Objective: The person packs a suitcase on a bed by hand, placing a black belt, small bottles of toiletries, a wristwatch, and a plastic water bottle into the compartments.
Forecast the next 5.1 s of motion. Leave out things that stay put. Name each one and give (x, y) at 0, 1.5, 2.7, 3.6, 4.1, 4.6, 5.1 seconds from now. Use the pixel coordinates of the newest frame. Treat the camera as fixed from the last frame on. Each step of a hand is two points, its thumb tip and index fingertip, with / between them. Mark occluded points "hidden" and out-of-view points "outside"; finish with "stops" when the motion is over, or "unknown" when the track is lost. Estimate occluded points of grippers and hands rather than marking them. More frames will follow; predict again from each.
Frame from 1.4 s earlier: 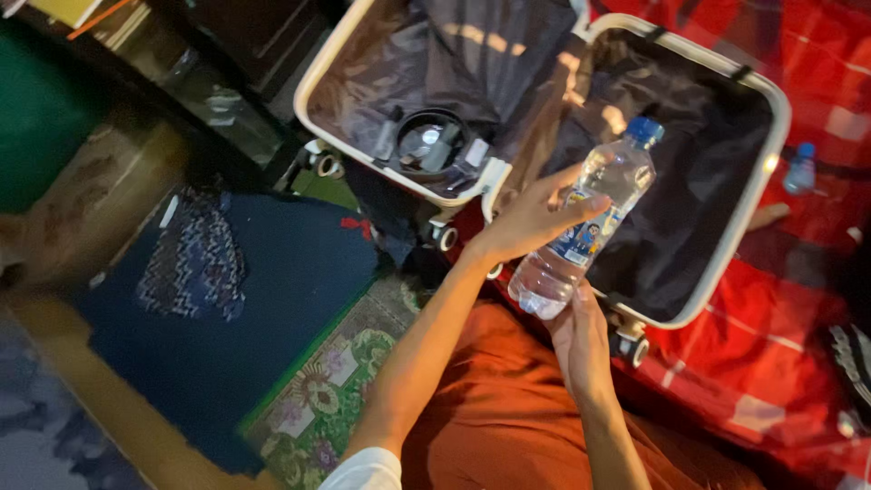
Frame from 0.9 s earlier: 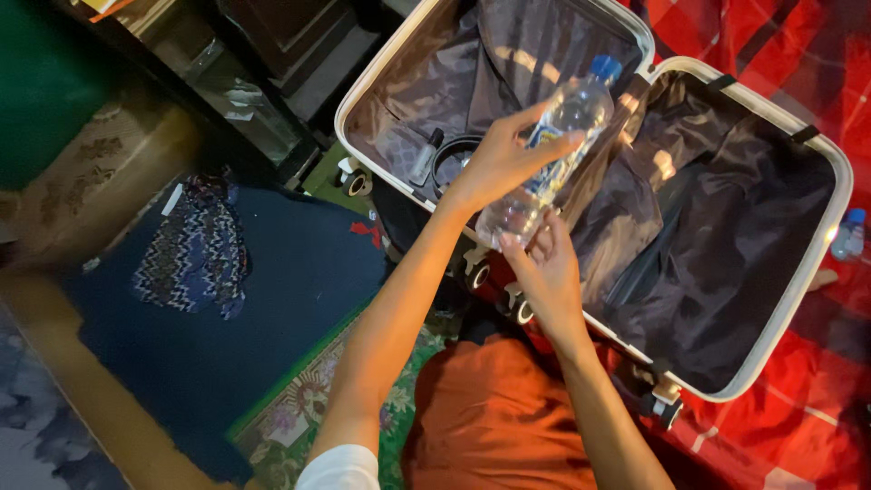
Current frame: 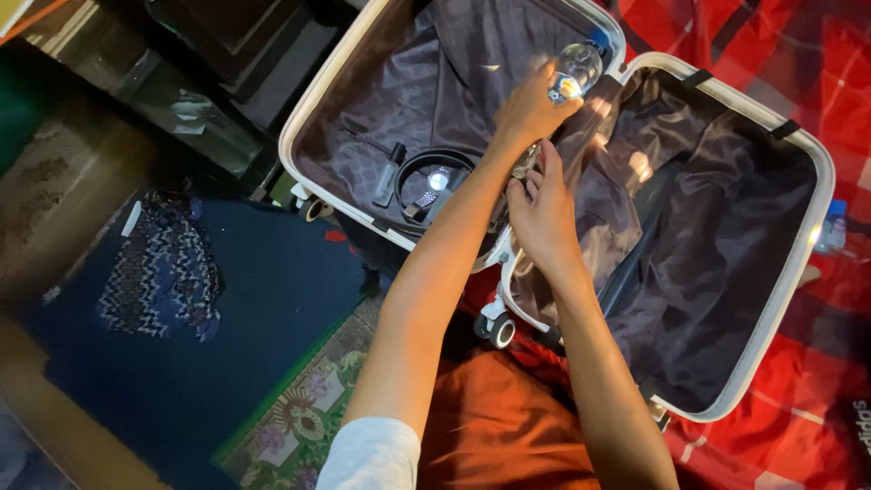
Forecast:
large clear plastic water bottle: (559, 98) (534, 90) stops
frosted bottle with silver cap: (808, 275) (808, 275) (791, 273) (828, 381) (835, 397) (846, 413) (780, 379)
left hand: (577, 104)/(548, 58) (793, 307)/(802, 285) (789, 267)/(792, 248) (840, 353)/(849, 345) (850, 357)/outside (850, 373)/outside (763, 357)/(770, 328)
right hand: (513, 181)/(545, 137) (791, 354)/(782, 334) (809, 369)/(809, 350) (812, 424)/(823, 406) (804, 431)/(825, 415) (795, 433)/(859, 434) (732, 410)/(821, 409)

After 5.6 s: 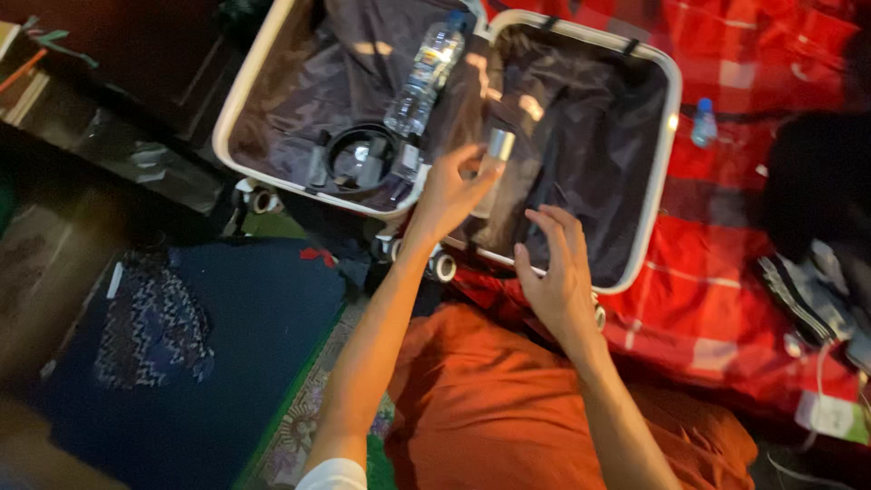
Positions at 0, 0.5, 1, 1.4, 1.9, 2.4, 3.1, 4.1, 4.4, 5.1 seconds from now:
frosted bottle with silver cap: (491, 173) (430, 130) (436, 124) (422, 117) (404, 108) stops
small toiletry bottle with blue cap: (704, 124) (704, 124) (704, 124) (704, 124) (704, 124) (704, 124) (757, 123) (609, 225) (593, 244) (539, 251)
left hand: (503, 166)/(492, 146) (430, 116)/(423, 108) (414, 123)/(415, 110) (450, 110)/(449, 103) (636, 147)/(643, 132) (696, 148)/(705, 128) (735, 121)/(738, 124) (595, 241)/(597, 227) (582, 260)/(584, 248) (525, 246)/(537, 235)
right hand: (519, 245)/(532, 211) (422, 173)/(424, 136) (421, 161)/(425, 136) (460, 167)/(461, 138) (636, 186)/(650, 166) (721, 172)/(744, 147) (754, 158)/(765, 140) (612, 262)/(624, 235) (594, 279)/(603, 253) (548, 285)/(551, 258)

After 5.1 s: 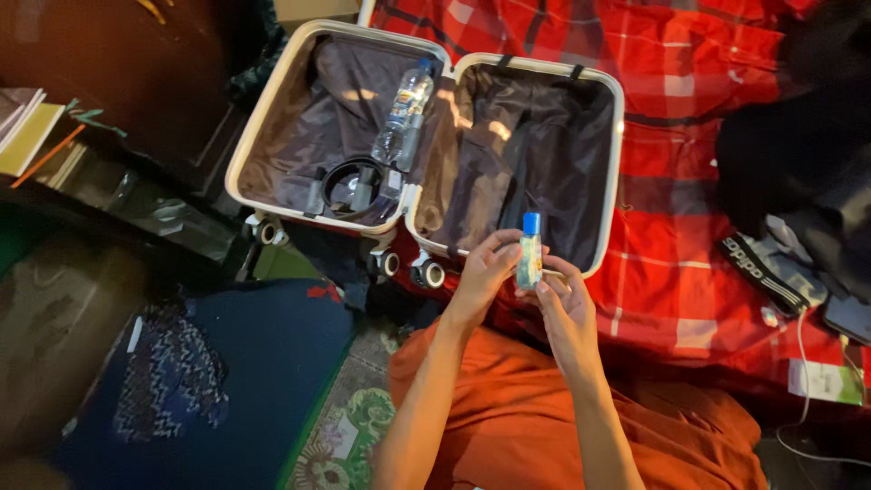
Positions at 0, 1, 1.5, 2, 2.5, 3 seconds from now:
small toiletry bottle with blue cap: (529, 253) (296, 182) (290, 191) (293, 198) (280, 182) (280, 182)
left hand: (515, 248)/(526, 239) (286, 178)/(299, 175) (291, 190)/(286, 175) (279, 192)/(275, 180) (373, 171)/(372, 156) (560, 211)/(565, 195)
right hand: (541, 283)/(541, 259) (308, 213)/(302, 186) (298, 210)/(284, 190) (300, 201)/(287, 187) (405, 183)/(400, 168) (621, 253)/(620, 237)

